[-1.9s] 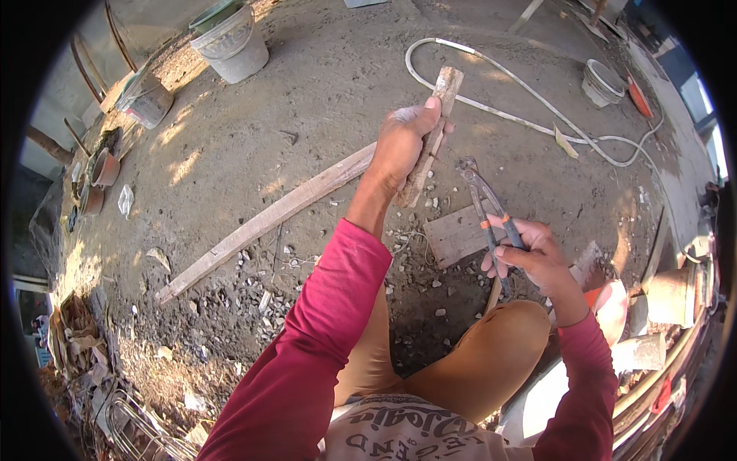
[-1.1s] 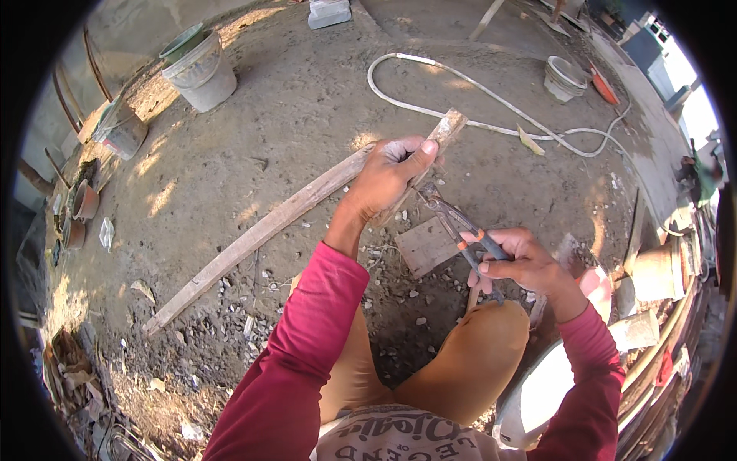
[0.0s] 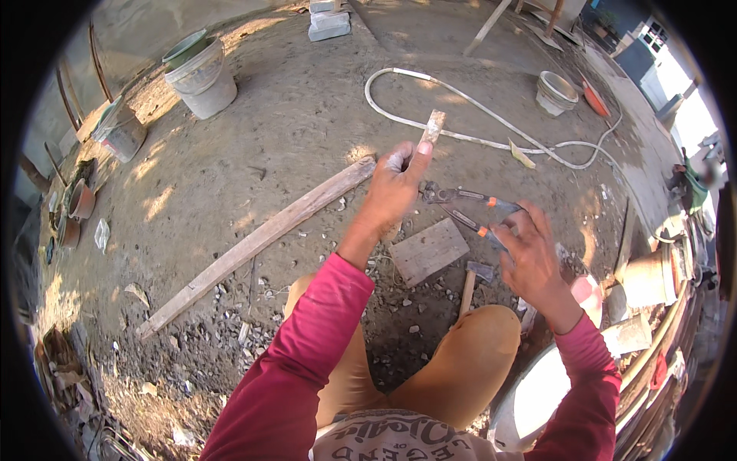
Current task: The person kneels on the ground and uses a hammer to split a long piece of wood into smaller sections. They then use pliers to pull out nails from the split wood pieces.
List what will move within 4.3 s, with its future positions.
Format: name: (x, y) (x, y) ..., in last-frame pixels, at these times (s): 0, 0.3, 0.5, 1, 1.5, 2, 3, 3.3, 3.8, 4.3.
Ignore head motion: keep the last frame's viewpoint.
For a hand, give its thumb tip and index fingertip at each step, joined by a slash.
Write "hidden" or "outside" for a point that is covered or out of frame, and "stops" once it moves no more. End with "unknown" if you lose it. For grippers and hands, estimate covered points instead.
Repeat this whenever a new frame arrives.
short wooden stick: (421, 159) (409, 159) (424, 154) (434, 152) (442, 168) (440, 159) (445, 162) (450, 166) (520, 228) (567, 230)
pliers with orange and grey handles: (472, 211) (461, 201) (464, 207) (472, 202) (478, 221) (472, 219) (482, 219) (493, 219) (541, 265) (578, 273)
long wooden plank: (251, 244) (251, 244) (251, 244) (251, 244) (251, 244) (251, 244) (251, 244) (251, 244) (245, 249) (290, 280)
left hand: (424, 146)/(420, 171) (422, 140)/(417, 161) (425, 151)/(419, 156) (432, 155)/(421, 169) (439, 168)/(434, 181) (435, 153)/(424, 187) (440, 156)/(437, 194) (456, 161)/(446, 195) (291, 226)/(284, 206) (297, 284)/(294, 257)
right hand: (509, 249)/(496, 228) (506, 225)/(496, 207) (500, 233)/(486, 208) (490, 239)/(496, 192) (495, 261)/(483, 228) (509, 258)/(495, 228) (528, 258)/(515, 226) (539, 256)/(525, 220) (568, 295)/(560, 272) (590, 316)/(586, 279)

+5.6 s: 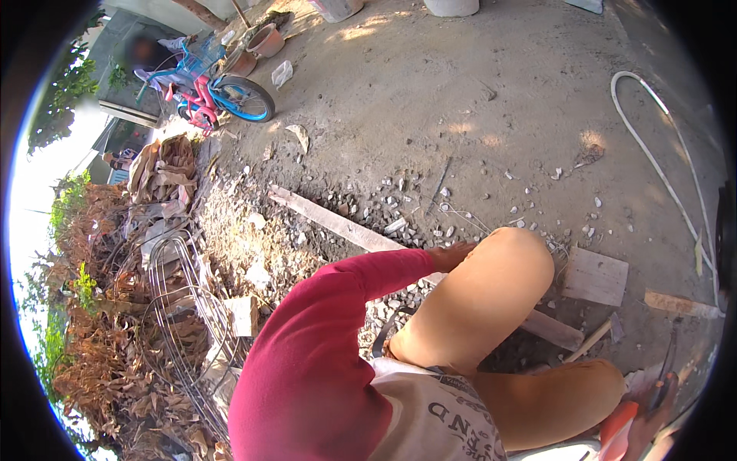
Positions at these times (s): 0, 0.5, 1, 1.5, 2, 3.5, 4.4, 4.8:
short wooden stick: (684, 305) (666, 258) (673, 305) (620, 189) (639, 291) (590, 199) (638, 302) (644, 314)
pliers with orange and grey handles: (668, 362) (656, 322) (644, 360) (663, 427) (634, 389) (654, 351) (647, 355) (644, 367)
long wooden plank: (420, 263) (471, 283) stops
left hand: (486, 272)/(492, 261) (690, 236)/(666, 252) (682, 316)/(654, 319) (635, 157)/(622, 187) (659, 280)/(634, 296) (659, 284)/(633, 303) (666, 285)/(644, 298) (685, 315)/(659, 320)
right hand: (647, 407)/(667, 381) (648, 381)/(671, 343) (629, 417)/(656, 382) unknown

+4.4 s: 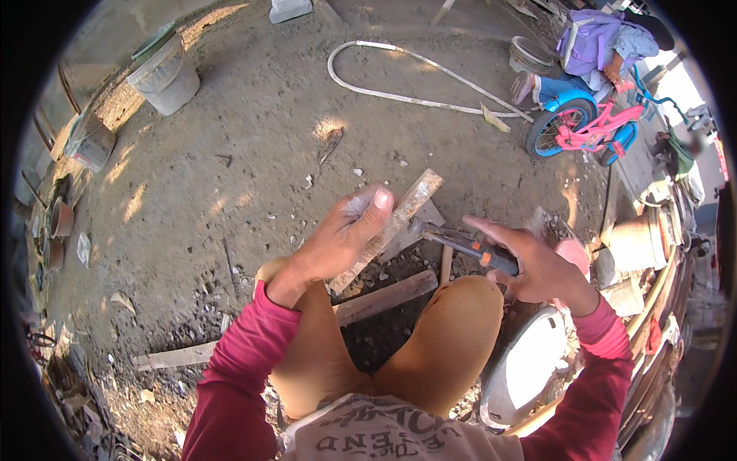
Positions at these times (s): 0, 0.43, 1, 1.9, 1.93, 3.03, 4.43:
short wooden stick: (386, 230) (389, 236) (424, 221) (458, 246) (456, 245) (442, 238) (441, 222)
pliers with orange and grey handles: (463, 243) (468, 253) (478, 261) (496, 290) (493, 288) (482, 275) (486, 266)
left hand: (389, 195)/(399, 218) (434, 192)/(421, 220) (445, 212)/(432, 234) (471, 244)/(461, 260) (468, 241)/(458, 255) (453, 232)/(443, 246) (456, 223)/(445, 230)
right hand: (488, 279)/(474, 234) (512, 279)/(495, 236) (527, 290)/(504, 258) (548, 311)/(513, 285) (544, 308)/(512, 277) (535, 302)/(518, 266) (534, 297)/(523, 253)

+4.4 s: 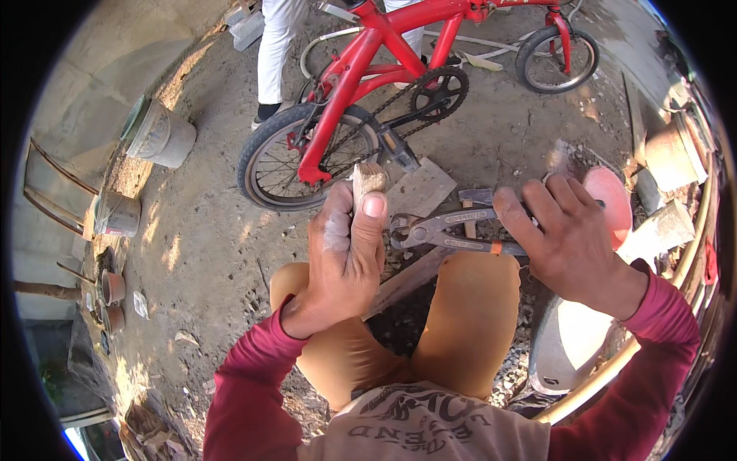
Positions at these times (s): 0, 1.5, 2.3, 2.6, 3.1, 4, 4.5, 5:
short wooden stick: (367, 202) (338, 199) (416, 153) (595, 188) hidden hidden hidden hidden
pliers with orange and grey handles: (461, 229) (528, 183) (509, 221) stops
long wooden plank: (371, 307) (371, 307) (371, 307) (371, 307) (371, 307) (294, 258) (309, 256) (324, 241)
left hand: (374, 200)/(385, 206) (322, 137)/(340, 157) (397, 125)/(398, 130) (304, 247)/(303, 231) (312, 286)/(307, 267) (305, 261)/(295, 230) (329, 258)/(316, 230) (330, 251)/(321, 223)
right hand: (538, 252)/(501, 203) (528, 198)/(533, 188) (442, 201)/(432, 197) (581, 203)/(574, 200) (559, 208)/(559, 209) (487, 252)/(496, 248) (473, 247)/(483, 246) (466, 251)/(479, 242)

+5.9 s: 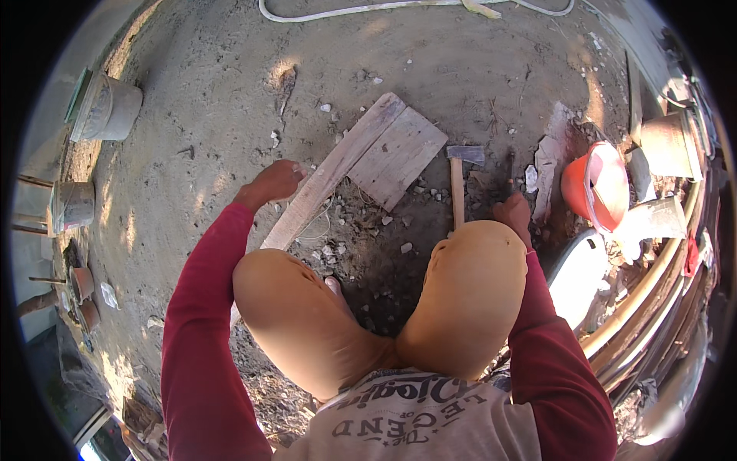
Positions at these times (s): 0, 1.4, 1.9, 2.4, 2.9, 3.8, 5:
pliers with orange and grey handles: (512, 190) (419, 120) (413, 117) (409, 111) (418, 109) (401, 107) (407, 128)
left hand: (309, 173)/(297, 174) (358, 120)/(343, 126) stops
right hand: (505, 205)/(516, 194) (433, 138)/(430, 139) (421, 127)/(423, 133) (410, 121)/(414, 125) (417, 122)/(423, 118) (405, 119)/(418, 113) (409, 155)/(413, 153)

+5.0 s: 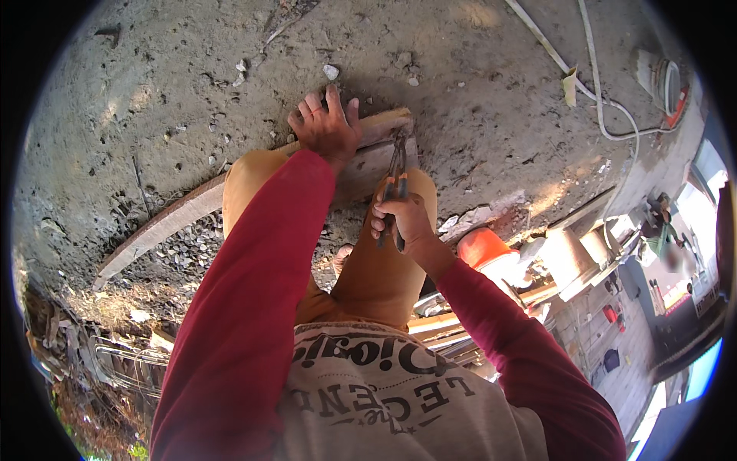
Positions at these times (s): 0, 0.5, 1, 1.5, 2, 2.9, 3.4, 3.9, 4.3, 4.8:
pliers with orange and grey handles: (395, 182) (373, 177) (406, 184) (396, 182) (377, 180) (379, 176) (404, 181) (406, 182) (381, 174) (396, 182)
right hand: (377, 203)/(381, 198) (347, 191)/(354, 194) (407, 173)/(391, 192) (381, 178)/(382, 183) (357, 178)/(361, 182) (355, 170)/(357, 174) (397, 154)/(382, 175) (393, 158)/(388, 172) (361, 170)/(362, 175) (388, 153)/(379, 172)

